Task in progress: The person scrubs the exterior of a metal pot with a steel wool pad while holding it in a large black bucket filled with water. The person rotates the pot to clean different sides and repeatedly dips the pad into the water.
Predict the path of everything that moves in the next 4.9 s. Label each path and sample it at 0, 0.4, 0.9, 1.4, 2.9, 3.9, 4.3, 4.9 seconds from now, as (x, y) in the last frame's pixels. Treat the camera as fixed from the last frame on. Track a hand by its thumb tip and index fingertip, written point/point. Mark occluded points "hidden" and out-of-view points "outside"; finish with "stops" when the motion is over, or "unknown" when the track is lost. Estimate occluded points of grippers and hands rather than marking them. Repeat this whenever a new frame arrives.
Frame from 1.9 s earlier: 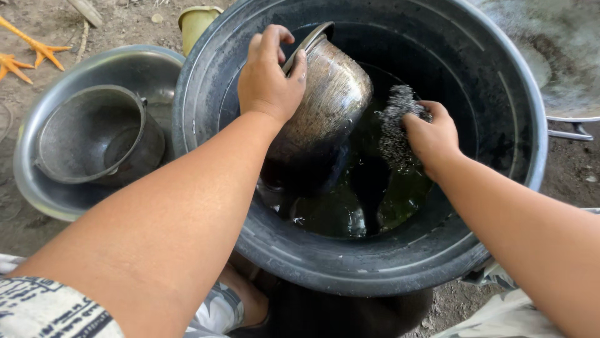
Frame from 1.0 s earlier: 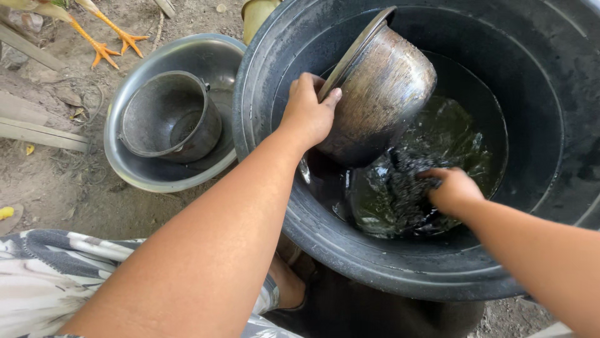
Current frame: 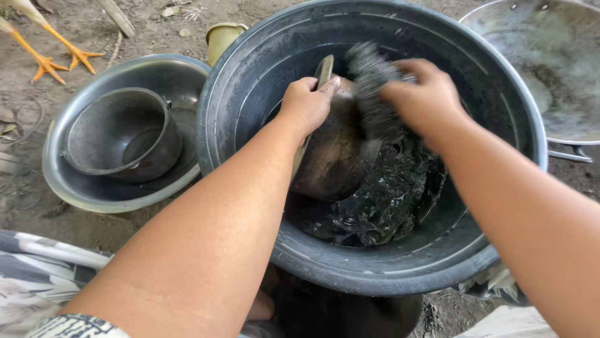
tarnished metal pot: (330, 136) (335, 132) (328, 147) (327, 150) (318, 156) (333, 155) stops
steel wool pad: (377, 89) (364, 102) (372, 107) (361, 108) (345, 114) (353, 108) (363, 98) (354, 105)
left hand: (339, 78)/(329, 86) (334, 122)/(317, 126) (328, 103)/(309, 126) (334, 91)/(319, 123) (328, 91)/(323, 120) (331, 92)/(321, 122) (333, 94)/(325, 118) (334, 85)/(326, 114)
right hand: (388, 95)/(400, 70) (361, 105)/(380, 75) (371, 93)/(388, 84) (351, 123)/(369, 94) (333, 128)/(344, 106) (349, 100)/(352, 100) (359, 82)/(366, 83) (351, 100)/(356, 95)

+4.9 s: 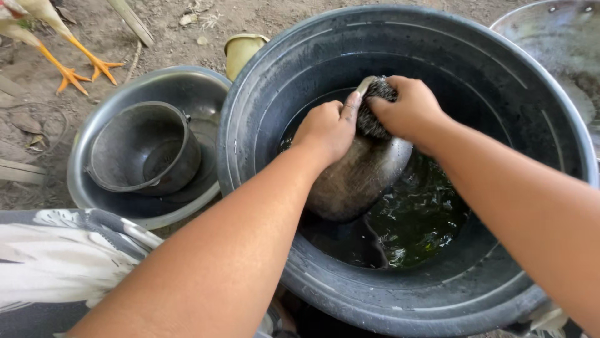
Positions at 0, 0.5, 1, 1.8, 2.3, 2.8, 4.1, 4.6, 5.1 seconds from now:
tarnished metal pot: (359, 160) (361, 150) (343, 162) (363, 153) (357, 158) (355, 158) (355, 148) stops
steel wool pad: (377, 108) (385, 94) (368, 126) (382, 94) (377, 102) (374, 105) (445, 183) (405, 220) (437, 196)
left hand: (357, 90)/(348, 118) (353, 96)/(347, 121) (351, 87)/(347, 112) (353, 90)/(349, 117) (352, 94)/(345, 123) (349, 94)/(345, 121) (367, 97)/(347, 121) (362, 125)/(347, 119) (346, 86)/(338, 132)
right hand: (375, 103)/(379, 97) (380, 81)/(381, 83) (362, 161)/(367, 131) (374, 84)/(373, 86) (370, 86)/(375, 83) (365, 93)/(367, 93) (447, 173)/(457, 162) (392, 229)/(418, 205) (444, 179)/(446, 179)

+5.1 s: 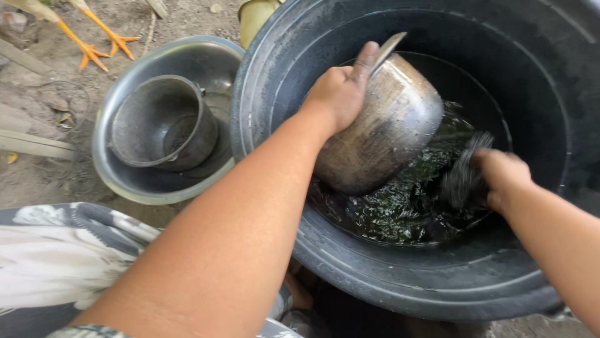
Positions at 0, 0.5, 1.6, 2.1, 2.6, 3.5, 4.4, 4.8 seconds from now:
tarnished metal pot: (379, 120) (364, 116) (384, 130) (387, 121) (374, 129) (376, 130) (390, 109) (387, 120)
steel wool pad: (465, 173) (426, 73) (411, 83) (422, 58) (399, 79) (400, 83) (406, 47) (454, 111)
left hand: (372, 50)/(360, 104) (367, 53)/(369, 78) (387, 54)/(377, 82) (383, 55)/(374, 93) (377, 53)/(377, 80) (384, 43)/(379, 73) (379, 37)/(374, 74) (405, 27)/(380, 77)
right hand: (474, 154)/(476, 155) (414, 78)/(440, 54) (400, 71)/(418, 47) (412, 43)/(428, 37) (389, 103)/(406, 69) (392, 84)/(412, 48) (390, 41)/(401, 33) (452, 95)/(443, 83)

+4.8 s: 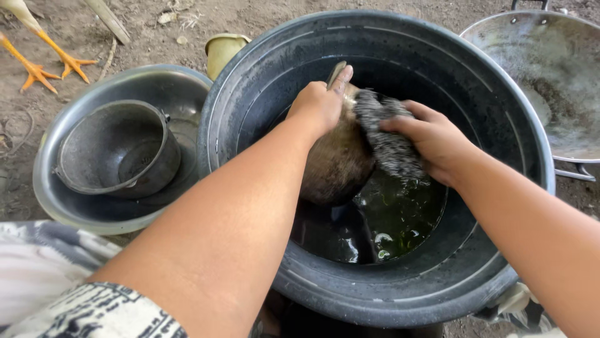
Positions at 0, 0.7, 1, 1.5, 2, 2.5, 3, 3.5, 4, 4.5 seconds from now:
tarnished metal pot: (337, 143) (338, 131) (335, 129) (326, 140) (325, 141) (326, 140) (322, 141) (333, 135) (329, 136) (333, 124)
steel wool pad: (389, 136) (366, 232) (427, 131) (387, 125) (379, 127) (386, 133) (368, 134) (349, 166) (347, 171) (390, 117)
left hand: (348, 67)/(331, 106) (342, 100)/(331, 105) (324, 88)/(317, 101) (335, 106)/(309, 121) (336, 103)/(311, 123) (334, 105)/(313, 127) (332, 106)/(310, 130) (332, 106)/(313, 122) (328, 109)/(307, 128) (326, 105)/(310, 130)
right hand: (386, 123)/(380, 114) (372, 233)/(364, 213) (436, 125)/(432, 117) (368, 132)/(391, 115) (370, 112)/(378, 100) (380, 117)/(384, 112) (362, 126)/(364, 119) (344, 177)/(344, 168) (341, 179)/(344, 169) (385, 101)/(386, 102)

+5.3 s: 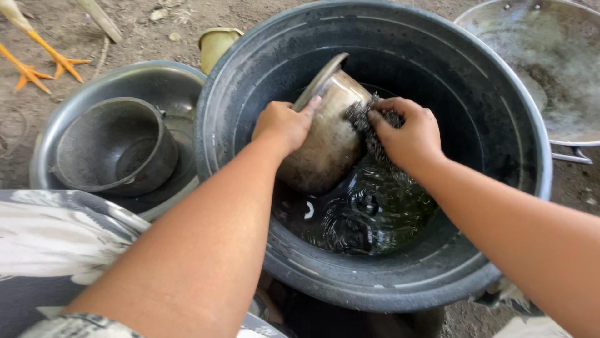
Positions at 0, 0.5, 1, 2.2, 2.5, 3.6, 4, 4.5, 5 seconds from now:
steel wool pad: (375, 127) (410, 141) (374, 194) (357, 93) (355, 103) (382, 109) (368, 130) (354, 112) (365, 104)
left hand: (318, 100)/(301, 120) (309, 116)/(299, 136) (329, 108)/(312, 100) (324, 103)/(290, 109) (330, 108)/(301, 117) (330, 109)/(301, 124) stops
right hand: (366, 119)/(371, 111) (412, 124)/(421, 119) (368, 216)/(379, 192) (345, 109)/(364, 75) (343, 123)/(369, 92) (384, 104)/(404, 98) (359, 151)/(387, 124) (350, 136)/(368, 107) (356, 121)/(380, 97)

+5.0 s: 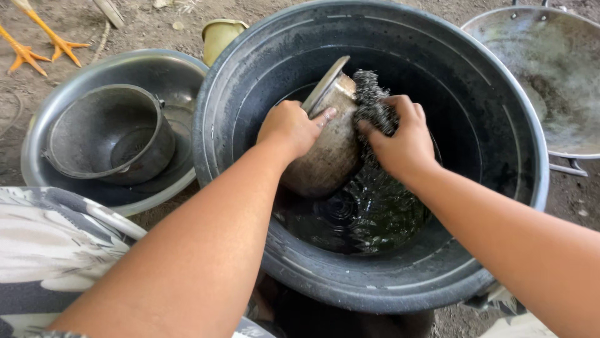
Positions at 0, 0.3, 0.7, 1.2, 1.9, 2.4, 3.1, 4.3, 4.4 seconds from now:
tarnished metal pot: (322, 131) (321, 129) (333, 131) (332, 130) (336, 128) (333, 125) (336, 126) (330, 130) (335, 125)
steel wool pad: (373, 108) (378, 116) (378, 177) (385, 155) (375, 143) (375, 145) (390, 108) (377, 131) (387, 112)
left hand: (338, 111)/(307, 123) (335, 110)/(307, 122) (337, 114)/(307, 122) (337, 117)/(306, 127) (341, 117)/(307, 126) (337, 116)/(306, 126) (338, 115)/(311, 123) (339, 115)/(319, 113) (339, 115)/(318, 114)
right hand: (363, 124)/(389, 101) (364, 122)/(399, 106) (374, 161)/(393, 149) (387, 146)/(393, 120) (370, 151)/(372, 143) (369, 137)/(374, 135) (355, 67)/(356, 62) (354, 82)/(353, 75) (359, 71)/(358, 65)

